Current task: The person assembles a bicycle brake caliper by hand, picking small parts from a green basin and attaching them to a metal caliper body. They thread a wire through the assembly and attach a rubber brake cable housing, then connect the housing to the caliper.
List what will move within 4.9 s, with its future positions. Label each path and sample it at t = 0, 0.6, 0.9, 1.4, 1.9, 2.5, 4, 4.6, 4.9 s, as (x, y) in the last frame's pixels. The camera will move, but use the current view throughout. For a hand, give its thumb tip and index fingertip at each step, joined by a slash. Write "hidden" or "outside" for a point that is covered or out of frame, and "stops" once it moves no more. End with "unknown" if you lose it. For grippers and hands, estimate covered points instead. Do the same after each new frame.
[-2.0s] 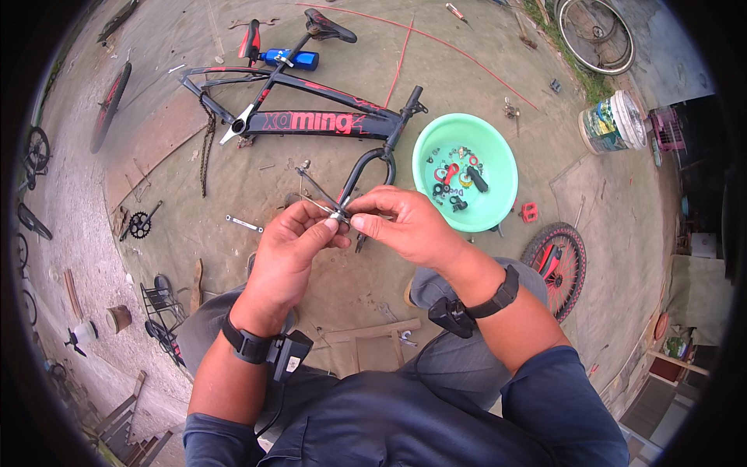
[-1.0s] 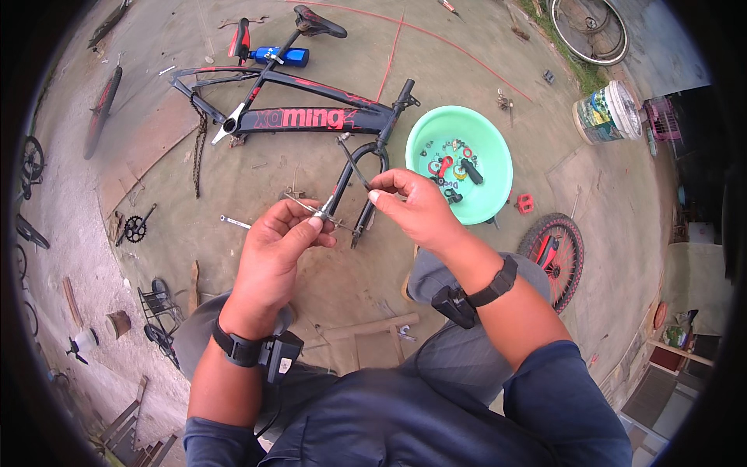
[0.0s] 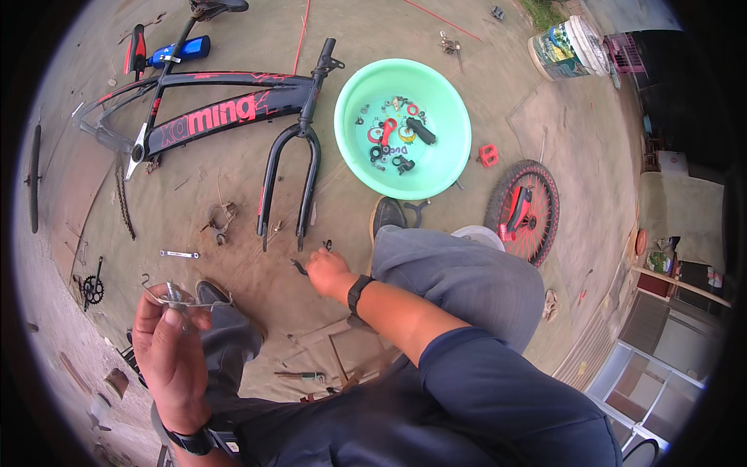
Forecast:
black C-shaped brake caliper arm: (303, 271) (321, 289) stops
silver pivot bolt with wire spring: (175, 301) (192, 269) (230, 273) (260, 282) (259, 283) (276, 284) (282, 275) stops
left hand: (169, 310)/(169, 283) (187, 282)/(191, 258) (224, 288)/(225, 259) (252, 294)/(251, 263) (252, 294)/(254, 265) (269, 298)/(269, 276) (274, 288)/(276, 265) stops
right hand: (318, 276)/(315, 272) (264, 242)/(262, 236) (321, 271)/(313, 234) (311, 300)/(310, 279) (306, 301)/(303, 287) (315, 296)/(309, 286) (323, 286)/(318, 274) stops

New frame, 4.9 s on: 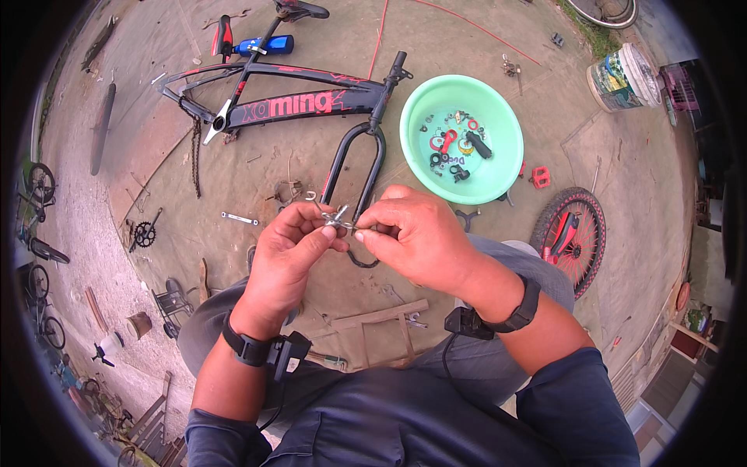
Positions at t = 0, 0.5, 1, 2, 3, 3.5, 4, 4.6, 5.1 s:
left hand: (328, 230)/(333, 210) (330, 228)/(334, 207) (330, 231)/(333, 209) (336, 239)/(331, 212) (337, 243)/(331, 215) (331, 240)/(327, 216) (329, 243)/(325, 217) (329, 247)/(325, 225) (324, 247)/(323, 226)
right hand: (367, 236)/(367, 228) (367, 234)/(371, 227) (364, 238)/(371, 231) (359, 242)/(370, 233) (360, 243)/(366, 233) (362, 242)/(363, 227) (365, 244)/(360, 230) (366, 245)/(358, 233) (364, 253)/(355, 226)

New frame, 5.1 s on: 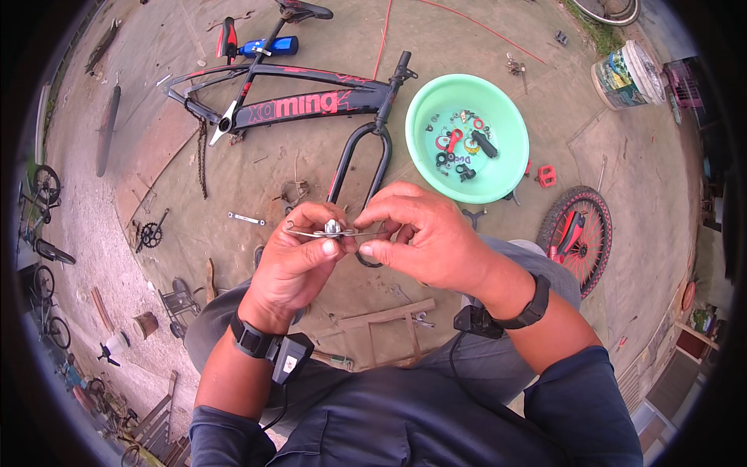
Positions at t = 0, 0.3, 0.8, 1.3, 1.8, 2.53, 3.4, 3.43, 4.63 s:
silver pivot bolt with wire spring: (333, 230) (332, 230) (333, 230) (332, 230) (327, 227) (305, 217) stops
left hand: (331, 246)/(330, 225) (330, 246)/(330, 225) (331, 244)/(329, 226) (331, 245)/(330, 224) (326, 241)/(326, 221) (306, 235)/(305, 212) stops
right hand: (371, 251)/(362, 225) (371, 254)/(361, 220) (372, 252)/(363, 221) (372, 253)/(363, 221) (377, 251)/(366, 218) (484, 124)/(443, 130) (453, 140)/(427, 139) (456, 138)/(430, 138) (459, 135)/(433, 135)

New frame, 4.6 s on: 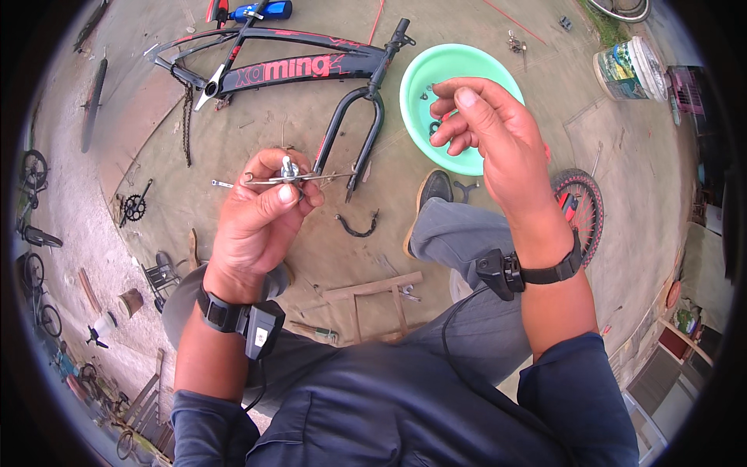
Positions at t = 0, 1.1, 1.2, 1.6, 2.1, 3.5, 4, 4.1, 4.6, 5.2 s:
silver pivot bolt with wire spring: (288, 174) (310, 183) (310, 182) (309, 180) (308, 177) (241, 154) (287, 187) (287, 194) (286, 196) (287, 187)
left hand: (287, 193)/(289, 165) (308, 199)/(310, 171) (307, 198)/(309, 172) (307, 198)/(307, 173) (295, 191)/(307, 165) (234, 153)/(235, 156) (285, 193)/(282, 193) (286, 199)/(283, 199) (284, 202)/(281, 202) (315, 234)/(316, 228)
right hand: (464, 91)/(434, 92) (369, 201)/(357, 178) (370, 199)/(358, 180) (369, 193)/(358, 181) (369, 192)/(360, 180) (473, 121)/(474, 117) (461, 143)/(461, 140) (463, 140)/(462, 138) (551, 152)/(549, 149) (497, 204)/(493, 192)

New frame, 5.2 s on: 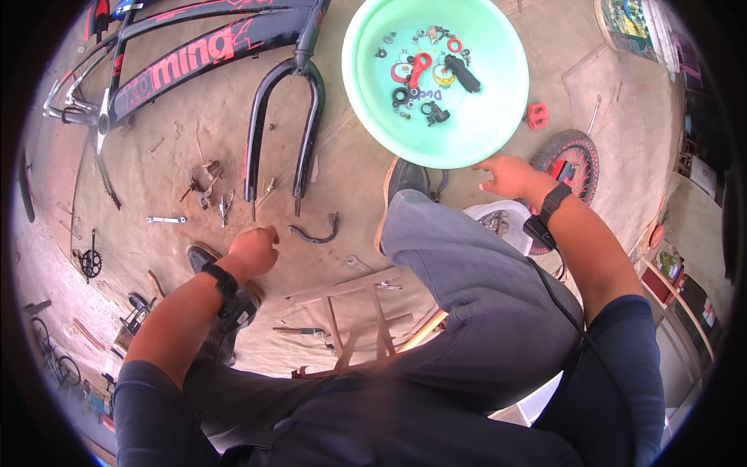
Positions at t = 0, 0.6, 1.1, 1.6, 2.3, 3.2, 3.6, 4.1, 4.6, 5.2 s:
black C-shaped brake caliper arm: (317, 241) (319, 240) (318, 242) (317, 246) (324, 268) (338, 438) (265, 435) (253, 372) (252, 427) (268, 460)
black Y-shaped brake caliper arm: (442, 183) (442, 183) (448, 177) (485, 189) (551, 226) hidden hidden outside outside outside
left hand: (270, 252)/(270, 242) (286, 243)/(289, 235) (287, 237)/(286, 233) (290, 244)/(292, 239) (284, 270)/(289, 264) (250, 439)/(255, 429) (221, 439)/(219, 424) (220, 399)/(219, 379) (196, 400)/(191, 391) (235, 444)/(243, 458)
right hand: (485, 187)/(479, 168) (455, 172)/(451, 159) (462, 178)/(457, 169) (500, 203)/(492, 199) (537, 205)/(527, 190) (396, 464)/(378, 451) (386, 410)/(334, 396) (347, 301)/(313, 280) (337, 341)/(301, 319) (288, 398)/(254, 390)

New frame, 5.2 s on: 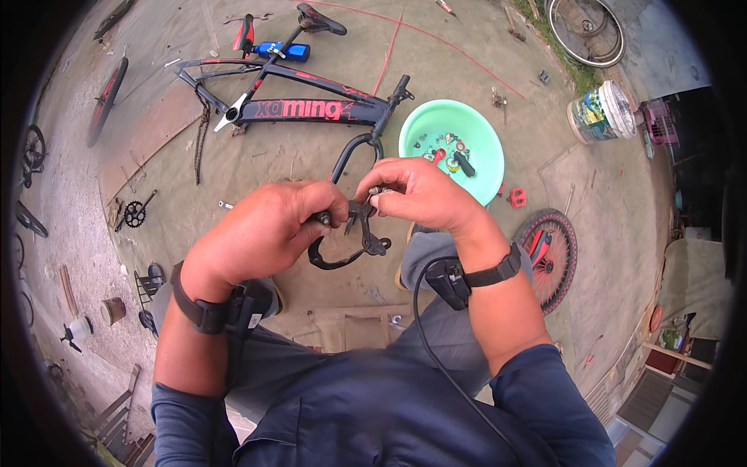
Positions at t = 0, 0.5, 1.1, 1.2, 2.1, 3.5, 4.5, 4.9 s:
black C-shaped brake caliper arm: (329, 265) (327, 261) (353, 209) (357, 201) (364, 218) (358, 184) (321, 168) (320, 167)
black Y-shaped brake caliper arm: (363, 217) (348, 243) (366, 178) (374, 170) (370, 188) (369, 181) (391, 133) (386, 140)
left hand: (322, 228)/(336, 218) (333, 210)/(341, 181) (340, 208)/(340, 187) (342, 217)/(343, 197) (344, 195)/(342, 197) (337, 186)/(324, 183) (296, 172)/(301, 171) (305, 180)/(307, 174)
right hand: (377, 204)/(358, 200) (351, 228)/(346, 235) (376, 166)/(359, 170) (389, 155)/(370, 159) (390, 163)/(374, 159) (391, 155)/(373, 150) (424, 130)/(413, 122) (415, 133)/(404, 127)

